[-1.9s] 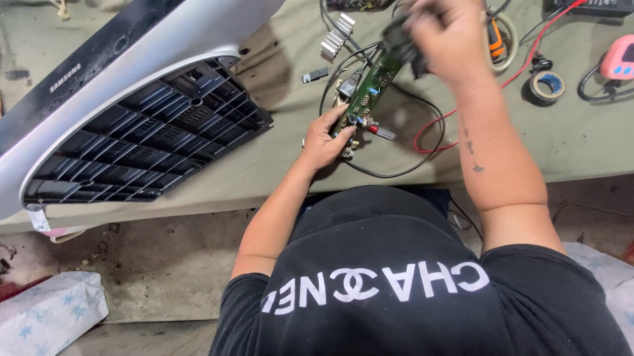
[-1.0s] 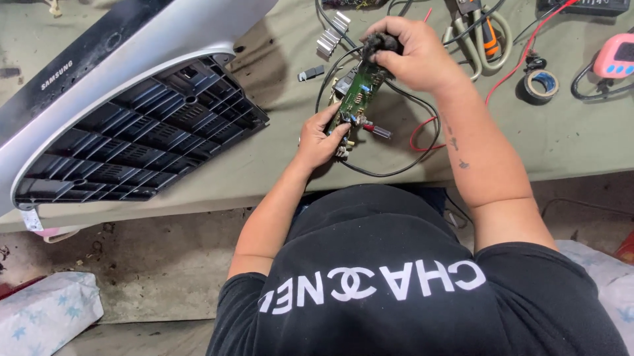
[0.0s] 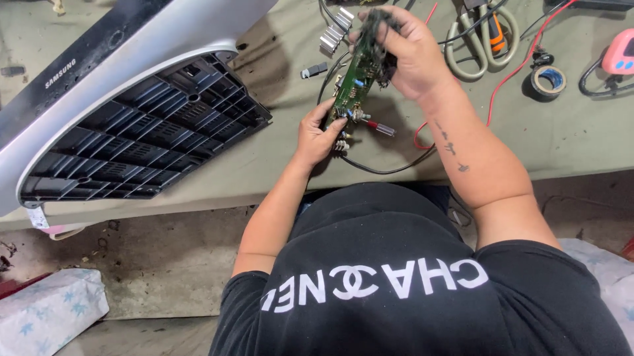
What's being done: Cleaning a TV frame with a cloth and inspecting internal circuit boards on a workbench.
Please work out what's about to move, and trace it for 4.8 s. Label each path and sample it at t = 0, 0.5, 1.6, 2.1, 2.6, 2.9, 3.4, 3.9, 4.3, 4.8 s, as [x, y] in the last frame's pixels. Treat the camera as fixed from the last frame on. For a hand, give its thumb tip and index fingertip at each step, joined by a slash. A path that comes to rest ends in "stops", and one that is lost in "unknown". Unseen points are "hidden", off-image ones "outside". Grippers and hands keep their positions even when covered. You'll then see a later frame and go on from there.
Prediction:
long green circuit board: [357, 79] [356, 85] [347, 75] [356, 83] [345, 84] [336, 75] [342, 75] [343, 76] [325, 64] [320, 71]
dark frayed cloth: [378, 32] [378, 31] [393, 44] [428, 24] [398, 41] [385, 48] [378, 45] [374, 50] [409, 57] [350, 105]
left hand: [344, 120]/[339, 101] [344, 121]/[346, 104] [338, 117]/[343, 113] [343, 119]/[347, 115] [336, 125]/[345, 121] [333, 117]/[342, 113] [338, 116]/[341, 113] [339, 118]/[340, 115] [315, 103]/[334, 98] [313, 98]/[330, 92]
right hand: [372, 33]/[363, 20] [371, 27]/[365, 27] [407, 28]/[407, 17] [457, 5]/outside unknown

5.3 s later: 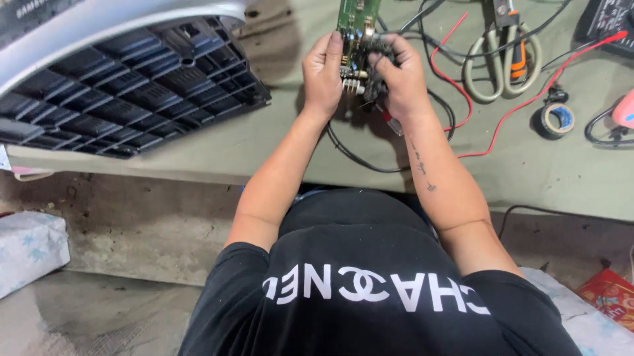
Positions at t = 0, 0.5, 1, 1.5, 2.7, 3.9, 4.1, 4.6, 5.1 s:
long green circuit board: [357, 20] [421, 11] [342, 25] [363, 28] [367, 49] [304, 76] [282, 82] [286, 70] [286, 67]
dark frayed cloth: [376, 67] [395, 59] [393, 73] [384, 56] [388, 90] [489, 96] stops
black power cord with plug: [408, 24] [408, 24] [408, 24] [408, 24] [408, 24] [408, 24] [408, 24] [363, 62] [367, 62]
left hand: [337, 37]/[349, 45] [372, 76]/[355, 32] [339, 49]/[359, 46] [352, 65]/[353, 81] [350, 73]/[361, 77] [305, 122]/[306, 112] [286, 131]/[281, 131] [274, 114]/[271, 93] [280, 117]/[276, 102]
right hand: [369, 56]/[371, 45] [384, 59]/[384, 54] [396, 53]/[392, 43] [378, 65]/[382, 35] [377, 101]/[375, 92] [385, 115]/[392, 105] [411, 94]/[422, 81] [420, 99]/[419, 87] [441, 98]/[437, 84]

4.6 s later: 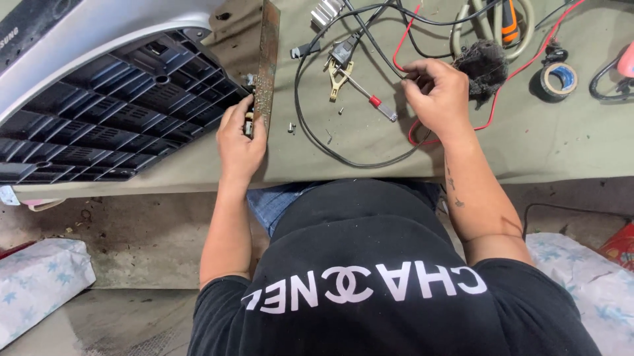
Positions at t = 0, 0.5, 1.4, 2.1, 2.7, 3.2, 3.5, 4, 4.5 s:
dark frayed cloth: [482, 67] [482, 67] [482, 67] [450, 65] [467, 63] [461, 61] [455, 65] [453, 70] [383, 104]
black power cord with plug: [343, 51] [348, 52] [338, 65] [338, 65] [338, 65] [352, 53] [359, 71] [325, 14] [351, 56]
left hand: [259, 117]/[254, 97] [266, 120]/[258, 107] [303, 155]/[307, 114] [320, 154]/[318, 158] [316, 50]/[297, 0] [353, 42]/[333, 43] [336, 42]/[337, 45] [341, 11]/[339, 7] [369, 55]/[364, 42]
right hand: [408, 81]/[405, 69] [428, 78]/[422, 64] [437, 81]/[479, 40] [430, 70]/[455, 40] [474, 66]/[480, 36] [466, 60]/[478, 36] [464, 65]/[473, 37] [458, 68]/[465, 38] [369, 88]/[378, 2]

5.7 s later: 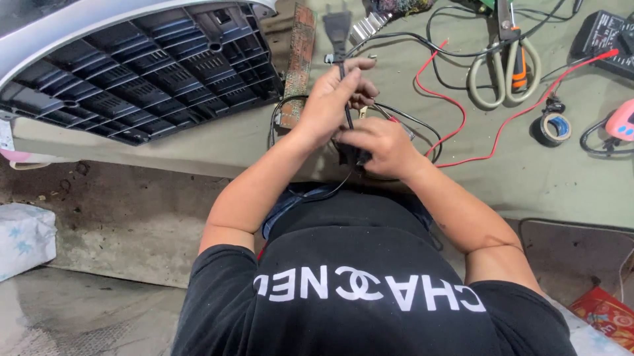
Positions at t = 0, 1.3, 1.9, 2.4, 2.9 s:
dark frayed cloth: [352, 152] [387, 56] [394, 61] [386, 68] [407, 52]
black power cord with plug: [340, 49] [374, 85] [376, 88] [367, 69] [369, 52]
left hand: [356, 72]/[371, 66] [376, 87]/[374, 96] [376, 94]/[376, 98] [367, 72]/[371, 97] [366, 59]/[371, 67]
right hand: [362, 147]/[344, 134] [383, 57]/[383, 54] [389, 54]/[389, 57] [398, 46]/[388, 65] [438, 33]/[406, 31]

